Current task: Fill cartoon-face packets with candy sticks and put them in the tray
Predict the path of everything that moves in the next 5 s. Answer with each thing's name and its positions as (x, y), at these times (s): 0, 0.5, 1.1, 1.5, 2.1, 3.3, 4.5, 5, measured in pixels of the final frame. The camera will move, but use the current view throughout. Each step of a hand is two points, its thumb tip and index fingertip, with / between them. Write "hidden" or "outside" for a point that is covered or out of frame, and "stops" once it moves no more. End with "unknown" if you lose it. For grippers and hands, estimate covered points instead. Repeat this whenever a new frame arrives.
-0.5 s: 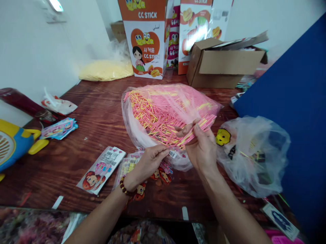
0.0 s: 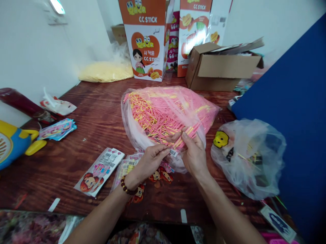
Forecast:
clear cartoon-face packet: (162, 166) (162, 164) (166, 153) (164, 148) (157, 142) (143, 147) (139, 158) (141, 163)
bunch of pink and yellow candy sticks: (186, 136) (181, 137) (173, 132) (167, 138) (160, 136) hidden hidden hidden
left hand: (170, 150)/(170, 157) (171, 147)/(171, 154) (173, 135)/(173, 139) (166, 132)/(170, 135) (155, 126)/(161, 124) (141, 128)/(144, 125) (151, 148)/(152, 149) (153, 152)/(152, 155)
right hand: (183, 132)/(182, 130) (177, 136)/(173, 134) (176, 125)/(169, 124) (176, 120)/(170, 118) (178, 109)/(168, 107) (154, 126)/(159, 133) (154, 136)/(148, 136) (149, 135)/(159, 141)

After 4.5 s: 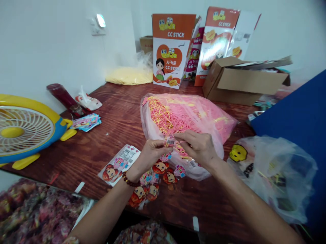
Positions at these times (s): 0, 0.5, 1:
right hand: (180, 140)/(173, 138) (174, 138)/(183, 145) (174, 141)/(178, 143)

